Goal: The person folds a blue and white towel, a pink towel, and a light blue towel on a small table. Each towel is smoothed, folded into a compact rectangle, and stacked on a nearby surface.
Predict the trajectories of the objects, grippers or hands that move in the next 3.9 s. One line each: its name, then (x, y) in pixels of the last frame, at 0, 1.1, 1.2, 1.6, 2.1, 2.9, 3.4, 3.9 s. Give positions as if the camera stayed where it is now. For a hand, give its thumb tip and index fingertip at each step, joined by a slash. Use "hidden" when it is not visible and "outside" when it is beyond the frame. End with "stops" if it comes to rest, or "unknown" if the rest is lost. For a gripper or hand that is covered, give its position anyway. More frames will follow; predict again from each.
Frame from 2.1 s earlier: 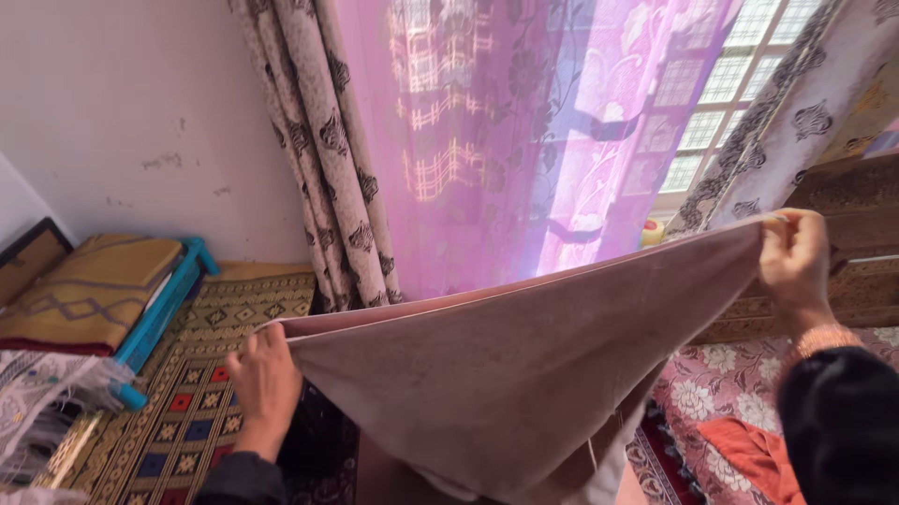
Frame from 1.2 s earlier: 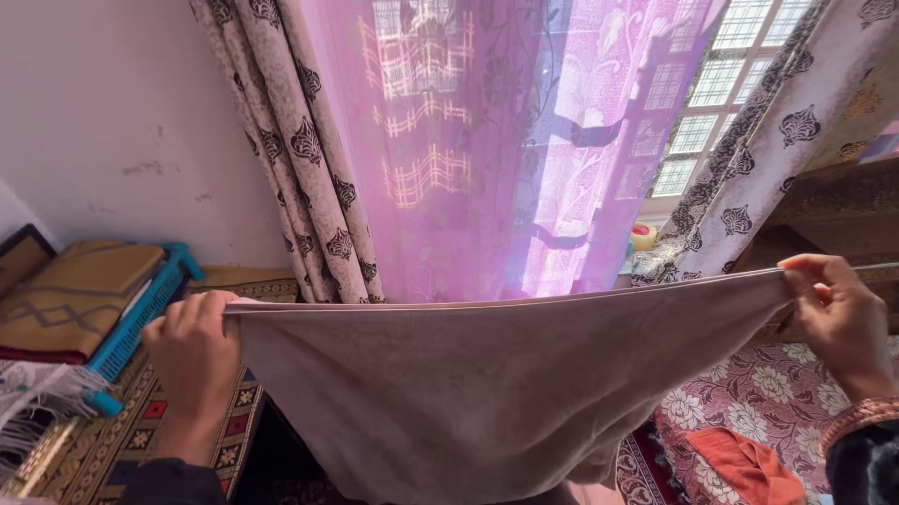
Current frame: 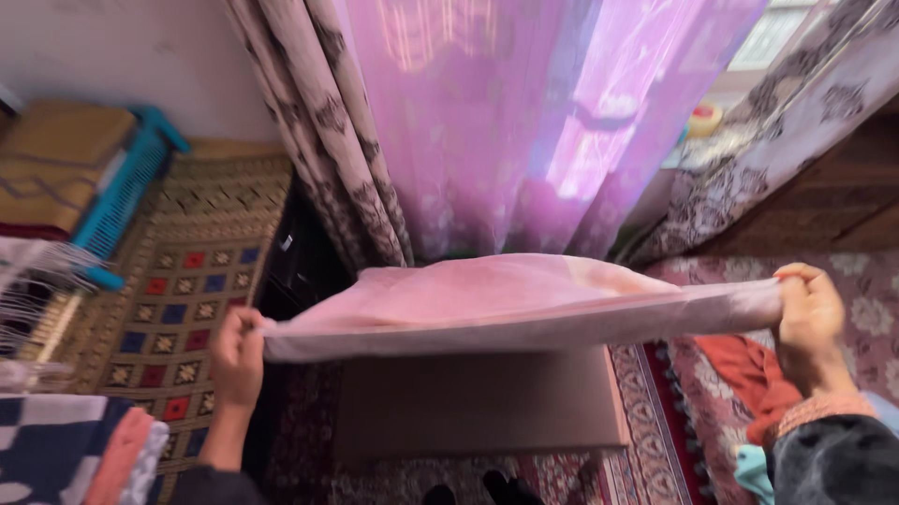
pink towel: (506, 309) (515, 369) (515, 370) (487, 331) (502, 329) (500, 342) (501, 350) (491, 362)
left hand: (258, 329)/(264, 327) (364, 441)/(364, 432) (363, 433)/(363, 426) (359, 373)/(340, 365) (364, 399)/(356, 404) (349, 433)/(334, 436) (352, 445)/(330, 458) (436, 399)/(418, 380)
right hand: (783, 275)/(778, 274) (718, 423)/(715, 416) (716, 418)/(713, 412) (637, 337)/(635, 341) (650, 379)/(651, 379) (669, 419)/(672, 421) (670, 427)/(674, 435) (680, 375)/(677, 378)

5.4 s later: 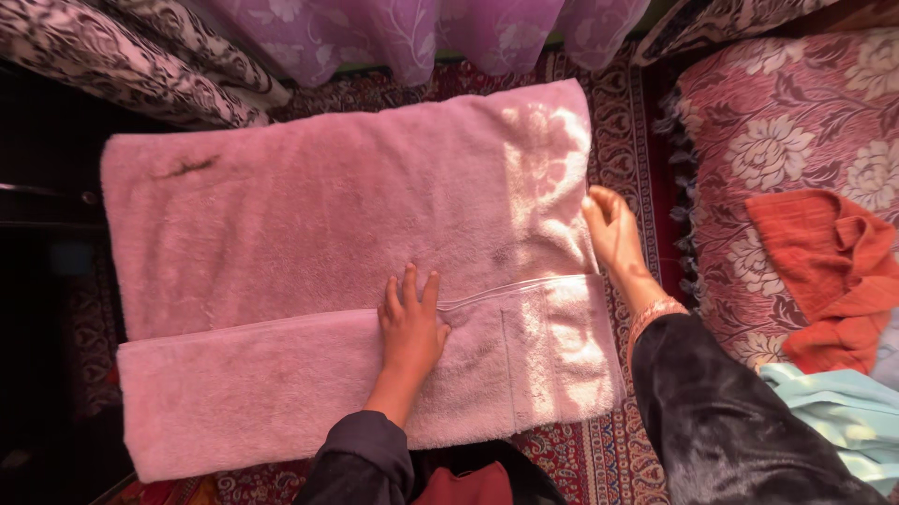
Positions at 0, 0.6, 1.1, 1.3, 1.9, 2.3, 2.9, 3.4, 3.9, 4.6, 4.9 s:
pink towel: (358, 281) (379, 294) (355, 285) (352, 290) (9, 483) outside hidden hidden hidden outside hidden
left hand: (448, 330)/(435, 273) (468, 273)/(465, 257) (455, 217)/(457, 218) (454, 220)/(450, 213) (256, 474)/(228, 450) unknown
right hand: (585, 201)/(591, 189) (592, 130)/(594, 129) (577, 139)/(591, 124) (578, 126)/(590, 116) (371, 334)/(370, 315) unknown

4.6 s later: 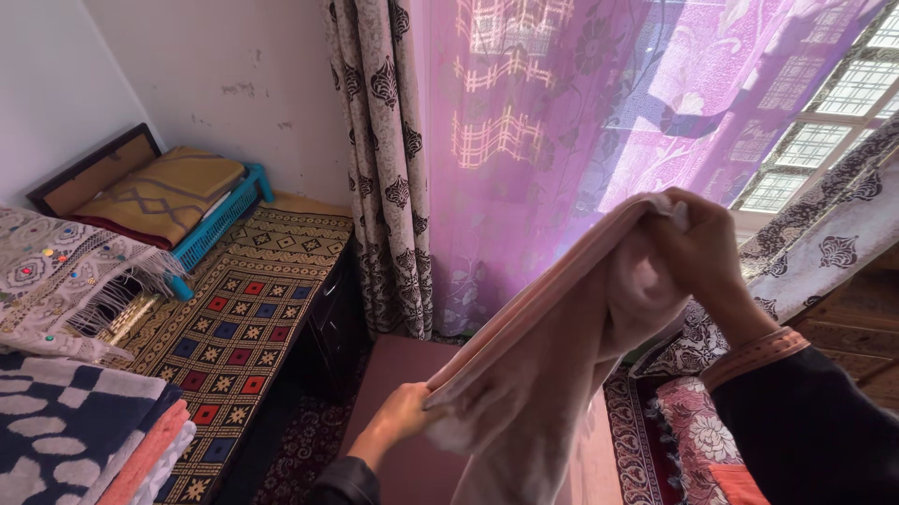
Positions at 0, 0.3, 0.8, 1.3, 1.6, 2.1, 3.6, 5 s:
pink towel: (555, 365) (531, 334) (557, 337) (513, 358) (495, 360) (533, 357) (521, 384) (522, 410)
left hand: (452, 412)/(439, 403) (368, 320)/(366, 317) (340, 284)/(331, 256) (303, 240)/(300, 238) (250, 246)/(240, 245) (299, 267)/(308, 257) (357, 413)/(353, 412) (388, 453)/(365, 454)
right hand: (645, 209)/(641, 215) (707, 210)/(703, 207) (718, 240)/(716, 226) (745, 244)/(728, 251) (768, 259)/(734, 275) (814, 268)/(798, 266) (731, 448)/(724, 449) (673, 487)/(683, 495)

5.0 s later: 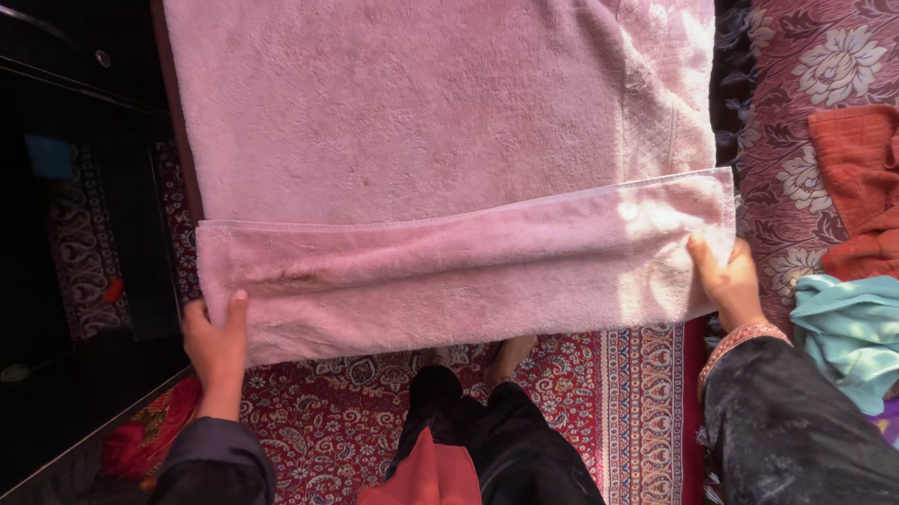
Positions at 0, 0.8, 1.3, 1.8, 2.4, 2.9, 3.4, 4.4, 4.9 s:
pink towel: (457, 168) (441, 165) (466, 13) (442, 151) (429, 175) (395, 170) (427, 175) (484, 165) (482, 160)
left hand: (243, 295)/(208, 302) (255, 320)/(261, 312) (50, 160)/(15, 140) (248, 323)/(232, 312) (244, 313)/(233, 319) (321, 298)/(288, 259) (367, 288)/(339, 242) (577, 260)/(573, 206) (569, 248)/(565, 199)
right hand: (697, 241)/(705, 241) (666, 245)/(698, 227) (885, 48)/(855, 36) (677, 233)/(694, 215) (479, 227)/(477, 186) (354, 310)/(343, 264) (647, 257)/(679, 220) (724, 171)/(778, 137) (693, 173)/(753, 129)

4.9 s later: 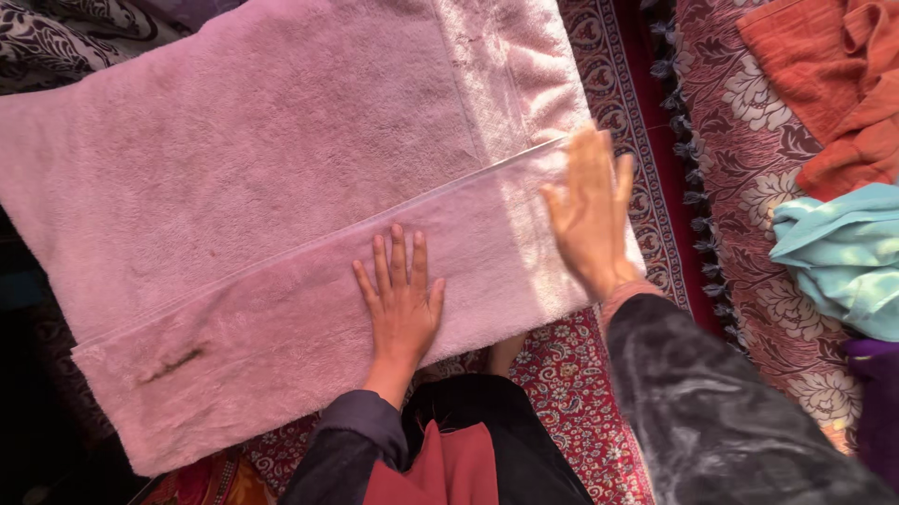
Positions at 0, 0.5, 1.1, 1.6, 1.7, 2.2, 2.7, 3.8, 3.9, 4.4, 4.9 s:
pink towel: (316, 217) (305, 235) (285, 237) (307, 243) (307, 243) (329, 203) (263, 212) (325, 276) (324, 278) (327, 273) (333, 282)
left hand: (444, 282)/(419, 236) (454, 286)/(429, 239) (438, 293)/(417, 249) (213, 273)/(209, 250) (171, 257)/(154, 237) (133, 179)/(111, 195) (99, 211)/(91, 196) (129, 337)/(144, 331) (128, 343)/(144, 338) (174, 365)/(112, 366) (192, 415)/(185, 399)
right hand: (546, 182)/(581, 126) (564, 172)/(585, 164) (548, 195)/(576, 148) (346, 240)/(334, 190) (295, 233)/(278, 188) (256, 197)/(236, 167) (178, 178)/(136, 125) (465, 188)/(450, 168) (470, 179)/(464, 159) (444, 274)/(440, 241) (313, 357)/(302, 322)

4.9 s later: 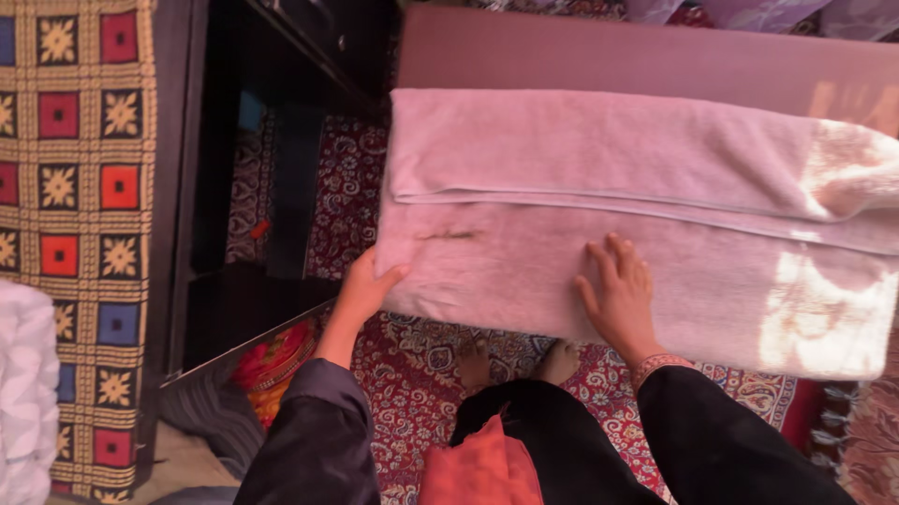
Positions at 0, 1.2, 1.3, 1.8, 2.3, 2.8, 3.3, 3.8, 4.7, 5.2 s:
pink towel: (639, 224) (603, 195) (606, 196) (632, 201) (644, 207) (644, 208) (591, 208) (586, 209) (641, 207) (609, 242)
left hand: (406, 269)/(396, 251) (646, 324)/(654, 294) (658, 324)/(667, 296) (695, 336)/(703, 301) (671, 324)/(673, 297) (414, 254)/(404, 213) (396, 246)/(377, 248) (396, 307)/(388, 297) (516, 254)/(498, 203) (574, 243)/(553, 217)
right hand: (579, 280)/(593, 244) (847, 314)/(873, 303) (820, 315)/(842, 305) (871, 340)/(846, 339) (891, 323)/outside (606, 280)/(604, 248) (566, 273)/(578, 233) (562, 270)/(573, 231) (750, 304)/(800, 263) outside

